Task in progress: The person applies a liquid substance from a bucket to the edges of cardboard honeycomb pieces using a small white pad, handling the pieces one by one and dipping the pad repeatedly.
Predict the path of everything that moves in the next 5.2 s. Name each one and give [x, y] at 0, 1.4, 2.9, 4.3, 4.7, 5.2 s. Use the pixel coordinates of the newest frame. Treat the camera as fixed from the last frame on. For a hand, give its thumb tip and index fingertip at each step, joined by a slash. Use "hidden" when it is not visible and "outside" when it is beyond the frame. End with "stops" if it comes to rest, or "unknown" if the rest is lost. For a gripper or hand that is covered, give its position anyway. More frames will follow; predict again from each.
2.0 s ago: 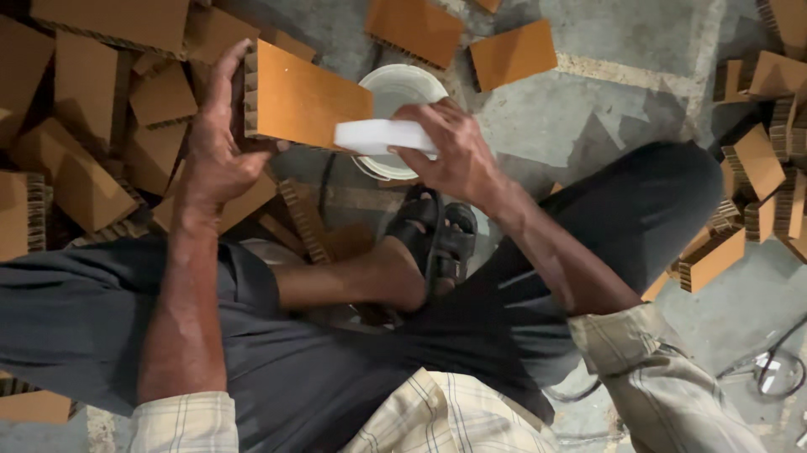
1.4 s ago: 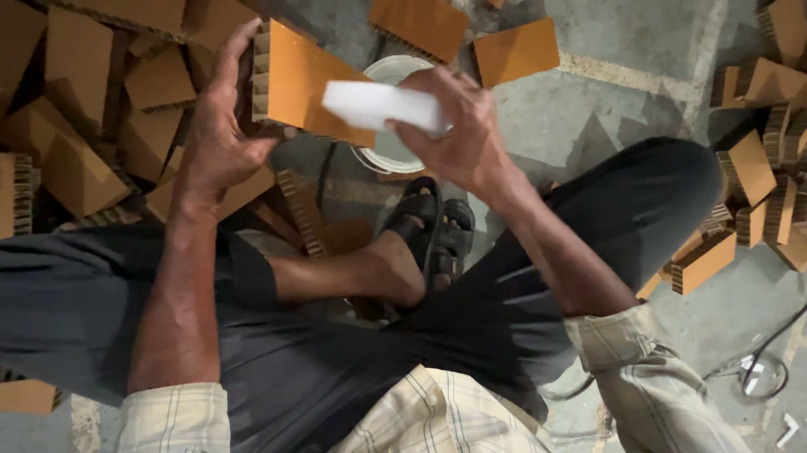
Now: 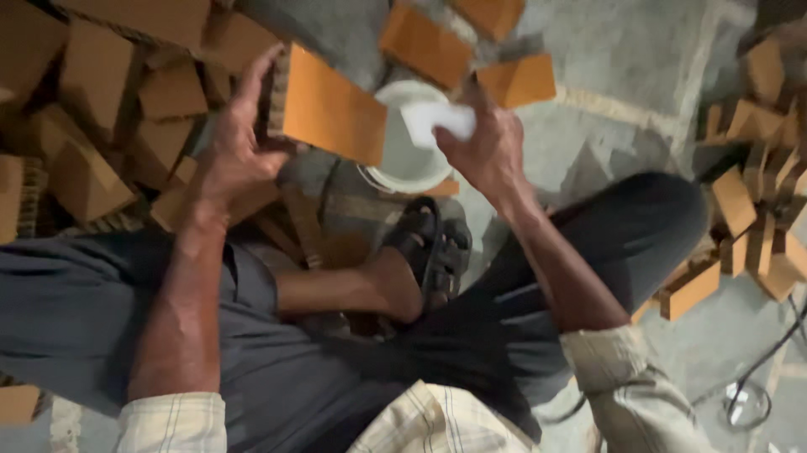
white foam pad: [438, 122] [394, 155] [359, 91] [484, 111] [572, 93] [439, 106]
brown honeycomb cardboard piece: [328, 107] [312, 120] [316, 134] [336, 126] [285, 65] [416, 52]
left hand: [306, 143]/[281, 48] [313, 160]/[283, 62] [316, 164]/[283, 67] [267, 149]/[234, 63] [244, 87]/[225, 50] [290, 77]/[262, 42]
right hand: [436, 130]/[458, 92] [394, 157]/[413, 131] [365, 106]/[369, 68] [504, 125]/[514, 97] [600, 111]/[599, 84] [464, 113]/[474, 87]

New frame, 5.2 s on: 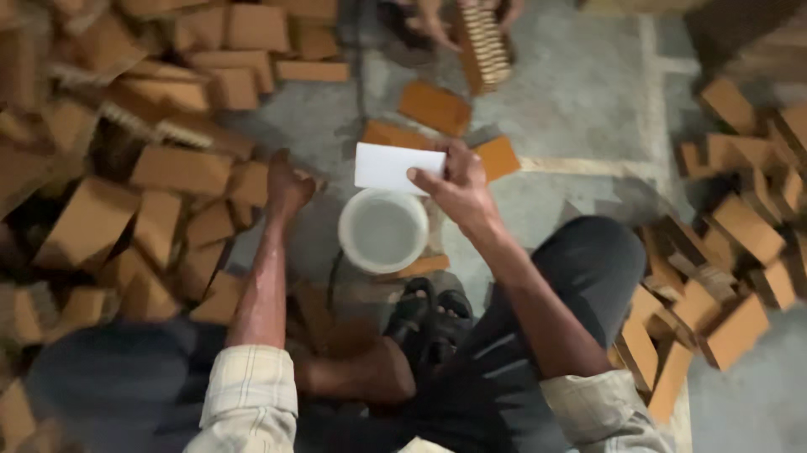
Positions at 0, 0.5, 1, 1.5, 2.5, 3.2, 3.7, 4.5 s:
white foam pad: [400, 169] [356, 183] [386, 180] [404, 181] [377, 191] [390, 197] [422, 190] [400, 197]
brown honeycomb cardboard piece: [250, 182] [250, 182] [233, 179] [204, 131] [274, 181] [233, 176] [295, 182] [323, 184]
left hand: [311, 172]/[290, 152] [284, 185]/[264, 158] [292, 171]/[290, 153] [205, 146]/[184, 115] [337, 180]/[304, 162] [322, 230]/[293, 161] [331, 238]/[301, 171] [338, 237]/[313, 173]
right hand: [417, 169]/[427, 149] [364, 174]/[384, 168] [391, 175]/[409, 152] [409, 178]/[428, 162] [381, 197]/[386, 165] [399, 209]/[400, 187] [432, 185]/[448, 173] [398, 197]/[416, 184]

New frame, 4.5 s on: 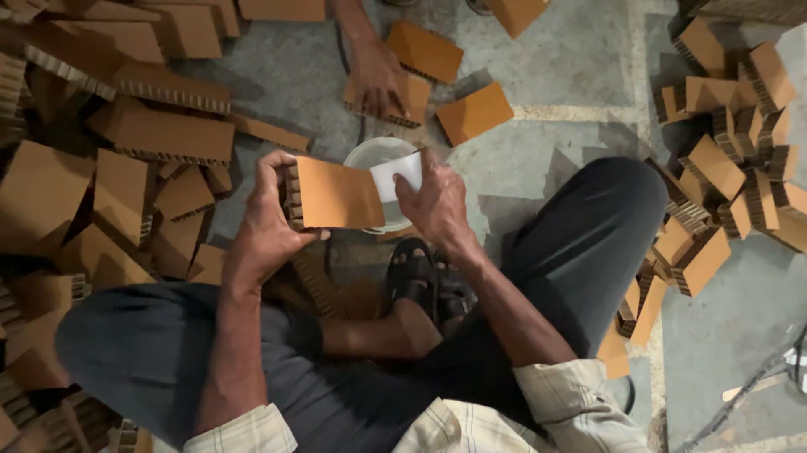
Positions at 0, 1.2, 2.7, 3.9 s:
white foam pad: [397, 176] [369, 159] [363, 196] [364, 185]
brown honeycomb cardboard piece: [334, 194] [337, 189] [328, 180] [315, 182]
left hand: [334, 231]/[297, 158] [347, 220]/[303, 142] [325, 218]/[289, 143] [313, 218]/[274, 138]
right hand: [396, 176]/[415, 159] [375, 160]/[394, 145] [373, 207]/[367, 175] [373, 197]/[366, 170]

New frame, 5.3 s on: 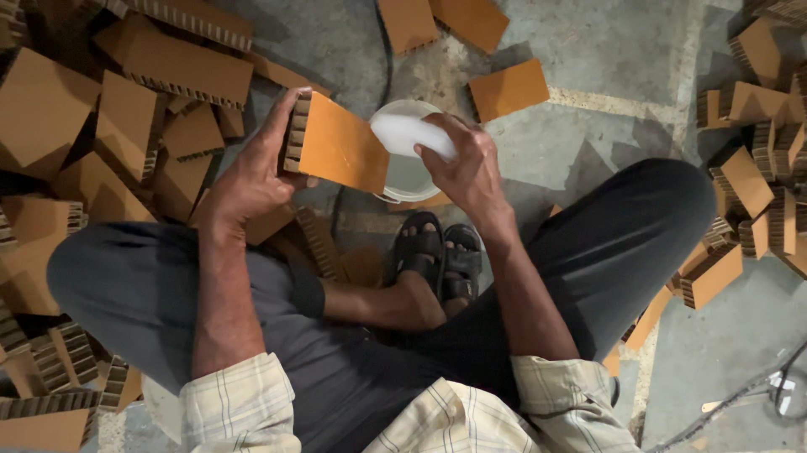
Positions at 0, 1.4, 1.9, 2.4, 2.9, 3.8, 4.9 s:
white foam pad: [412, 136] [429, 122] [400, 116] [393, 139] [473, 135] [438, 109] [416, 131]
brown honeycomb cardboard piece: [337, 142] [321, 129] [328, 134] [321, 125] [332, 126] [348, 131] [337, 124]
left hand: [318, 180]/[302, 87] [310, 167]/[273, 74] [317, 173]/[296, 81] [315, 166]/[283, 74] [311, 167]/[262, 69] [319, 176]/[281, 74] [322, 171]/[279, 73]
right hand: [417, 147]/[426, 117] [442, 143]/[447, 112] [411, 166]/[412, 114] [398, 153]/[397, 110] [479, 142]/[497, 110] [438, 131]/[466, 102] [439, 155]/[443, 132]

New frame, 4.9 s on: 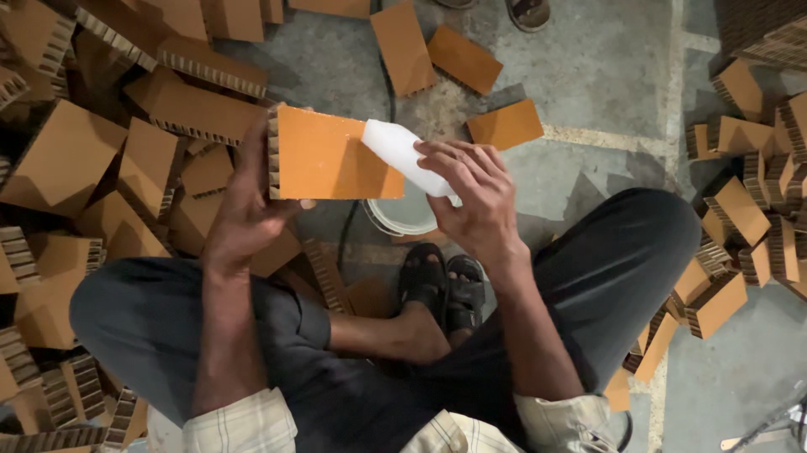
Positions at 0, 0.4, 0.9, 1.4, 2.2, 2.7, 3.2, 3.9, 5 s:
white foam pad: [409, 159] [433, 142] [440, 141] [372, 180] [447, 152] [575, 143] [581, 142] [460, 178] [479, 180]
brown honeycomb cardboard piece: [335, 155] [336, 160] [335, 161] [345, 158] [328, 155] [306, 132] [392, 135] stops
left hand: [322, 199]/[282, 111] [320, 203]/[289, 114] [320, 198]/[287, 112] [330, 208]/[304, 115] [306, 194]/[273, 108] [294, 153]/[265, 109] [344, 119]/[308, 83] [504, 331]/[520, 302] [121, 76]/outside
right hand: [431, 181]/[433, 159] [442, 161]/[456, 126] [445, 161]/[455, 123] [383, 190]/[392, 154] [455, 150]/[472, 143] [598, 153]/[616, 123] [605, 153]/[619, 120] [486, 184]/[496, 144] [501, 188]/[512, 150]

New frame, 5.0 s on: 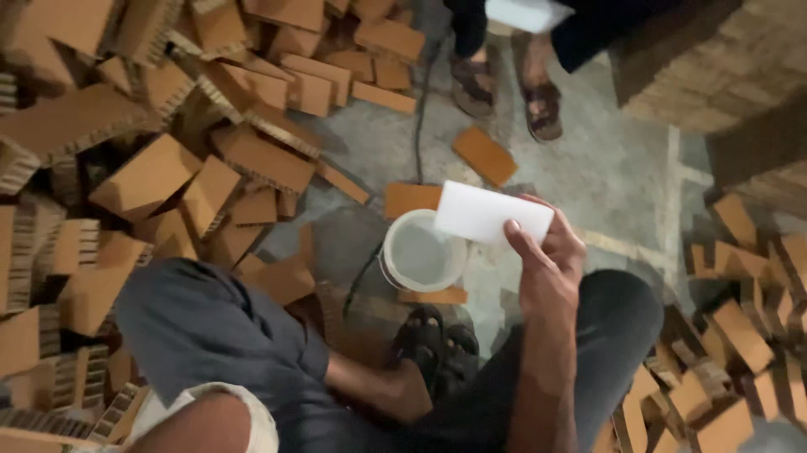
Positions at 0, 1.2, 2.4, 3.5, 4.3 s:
white foam pad: [493, 216] [471, 222] [428, 249] [435, 255] [466, 236]
brown honeycomb cardboard piece: [267, 159] [267, 159] [331, 199] [320, 196] [368, 224]
left hand: [267, 97]/[254, 46] [298, 187]/[285, 160] [292, 186]/[282, 185] [315, 221]/[282, 158] [347, 250]/[348, 181]
right hand: [510, 223]/[520, 198] [474, 227]/[493, 207] [430, 258]/[434, 240] [439, 266]/[442, 241] [474, 244]/[484, 235]

